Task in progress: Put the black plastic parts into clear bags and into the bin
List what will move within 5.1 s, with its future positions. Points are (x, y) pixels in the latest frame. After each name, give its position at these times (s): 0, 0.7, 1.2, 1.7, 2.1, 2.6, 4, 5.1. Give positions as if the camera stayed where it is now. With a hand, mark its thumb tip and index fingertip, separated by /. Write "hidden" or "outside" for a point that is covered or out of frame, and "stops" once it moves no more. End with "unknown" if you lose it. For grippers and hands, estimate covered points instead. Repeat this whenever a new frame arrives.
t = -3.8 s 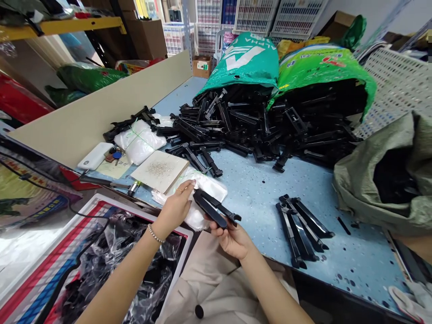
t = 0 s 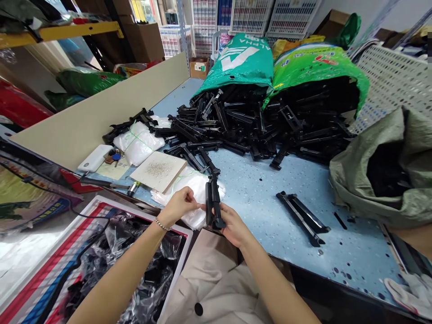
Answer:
pair of black plastic parts: (213, 203) (215, 215) (137, 276) (151, 272) hidden hidden hidden hidden
pair of black plastic parts: (302, 217) (302, 217) (302, 217) (292, 214) (250, 211) (229, 201) (209, 200) (213, 207)
clear plastic bag: (197, 214) (205, 205) (140, 252) (149, 263) hidden hidden hidden hidden
clear plastic bag: hidden hidden hidden (197, 198) (202, 195) (200, 204) (194, 210) (206, 196)
left hand: (200, 205)/(193, 202) (189, 214)/(204, 191) (145, 295)/(155, 283) (169, 257)/(164, 264) (208, 202)/(207, 206) (206, 203)/(198, 205) (198, 198)/(191, 193) (194, 214)/(206, 189)
right hand: (212, 209)/(209, 207) (215, 219)/(207, 223) (262, 224)/(256, 210) (297, 220)/(295, 215) (250, 215)/(246, 211) (228, 210)/(227, 213) (209, 206)/(208, 209) (214, 211)/(214, 214)

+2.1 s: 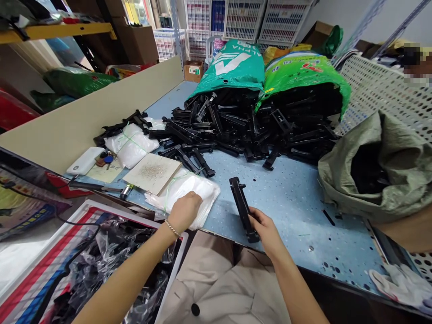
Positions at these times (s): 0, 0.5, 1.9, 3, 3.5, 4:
pair of black plastic parts: (244, 210) (224, 200) (204, 199) (208, 206) (144, 244) hidden
clear plastic bag: (197, 196) (196, 205) (189, 210) (202, 197) (148, 231) hidden
left hand: (203, 203)/(202, 206) (201, 203)/(194, 206) (193, 198)/(186, 194) (189, 215)/(202, 190) (148, 271)/(160, 252) (151, 250)/(150, 256)
right hand: (244, 214)/(241, 210) (223, 210)/(222, 212) (204, 206)/(203, 209) (209, 211)/(209, 214) (198, 217)/(192, 205) (185, 200)/(179, 194)

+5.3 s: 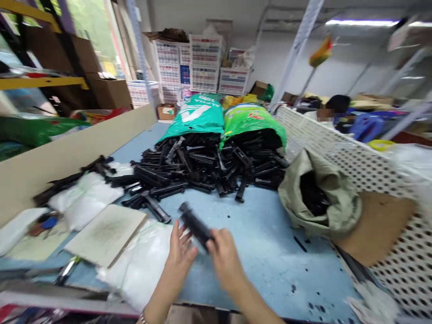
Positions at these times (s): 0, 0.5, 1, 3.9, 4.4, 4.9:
pair of black plastic parts: (197, 228) (244, 256) (243, 252) (271, 253) stops
pair of black plastic parts: (242, 190) (242, 190) (242, 190) hidden (260, 275) (260, 275)
pair of black plastic parts: hidden hidden hidden hidden (259, 178) (264, 186)
left hand: (186, 244)/(175, 224) (232, 254)/(219, 235) unknown
right hand: (213, 242)/(211, 232) (238, 242)/(236, 243) (230, 283)/(228, 275) (227, 225)/(226, 224) (256, 187)/(253, 180) (265, 193)/(259, 185)

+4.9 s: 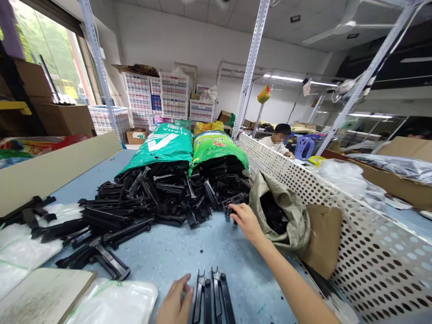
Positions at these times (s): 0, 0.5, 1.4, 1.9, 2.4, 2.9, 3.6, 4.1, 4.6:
pair of black plastic parts: (232, 211) (203, 289) (174, 293) (191, 320) outside outside stops
pair of black plastic parts: hidden (219, 222) (219, 222) (217, 218) (192, 286) (181, 285) outside stops
pair of black plastic parts: hidden hidden hidden hidden hidden hidden (201, 215) (199, 302) (180, 297)
left hand: (190, 280)/(190, 270) (208, 287)/(215, 270) (183, 267)/(184, 265) (182, 296)/(183, 280) (201, 267)/(194, 251) (186, 264)/(187, 256) (178, 302)/(172, 288) (207, 278)/(201, 260) (181, 273)/(183, 262)
right hand: (233, 217)/(228, 210) (214, 244)/(207, 236) (194, 292)/(195, 300) (226, 227)/(223, 225) (208, 293)/(200, 280) (194, 299)/(197, 297) (206, 214)/(205, 214) (214, 284)/(210, 270) outside

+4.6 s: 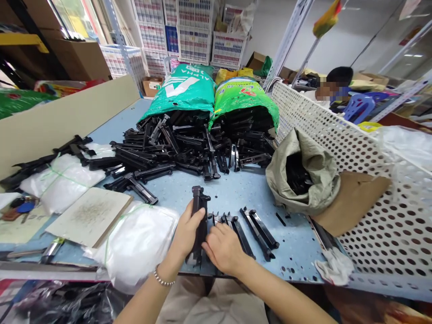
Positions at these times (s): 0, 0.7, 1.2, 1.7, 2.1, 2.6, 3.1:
pair of black plastic parts: (199, 223) (194, 238) (194, 238) (182, 263) (182, 263) (182, 263) (192, 252)
clear plastic bag: hidden (141, 240) (138, 242) (142, 252) (163, 244) (149, 241) (152, 230)
left hand: (199, 208)/(201, 202) (194, 224)/(197, 216) (200, 231)/(204, 226) (194, 281)/(204, 266) (150, 248)/(154, 245) (144, 230)/(140, 241) (138, 229)/(143, 229)
right hand: (203, 245)/(207, 246) (221, 180)/(220, 175) (122, 284)/(129, 291) (137, 261)/(138, 264) (150, 228)/(157, 225) (159, 213)/(160, 209) (188, 223)/(187, 222)

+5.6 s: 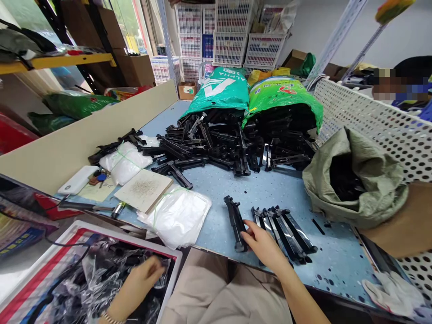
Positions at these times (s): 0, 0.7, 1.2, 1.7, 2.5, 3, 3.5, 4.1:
pair of black plastic parts: (266, 225) (266, 225) (266, 225) (266, 225) (266, 225) (266, 225) (248, 231) (222, 215)
pair of black plastic parts: (236, 224) (214, 215) (193, 200) (203, 200) (202, 220) hidden hidden hidden
clear plastic bag: (182, 215) (185, 217) (186, 228) (185, 217) (198, 213) (140, 289) (155, 270) hidden
left hand: (171, 265)/(165, 273) (187, 213)/(179, 219) (184, 213)/(184, 215) (172, 212)/(182, 207) (187, 237)/(203, 220) outside/(148, 305) (170, 273)/(164, 284) (188, 214)/(183, 217)
right hand: (242, 232)/(238, 224) (220, 227)/(218, 229) (200, 213)/(198, 211) (207, 217)/(204, 215) (211, 229)/(205, 231) (236, 242)/(231, 231) (256, 238)/(253, 228) (227, 224)/(224, 225)

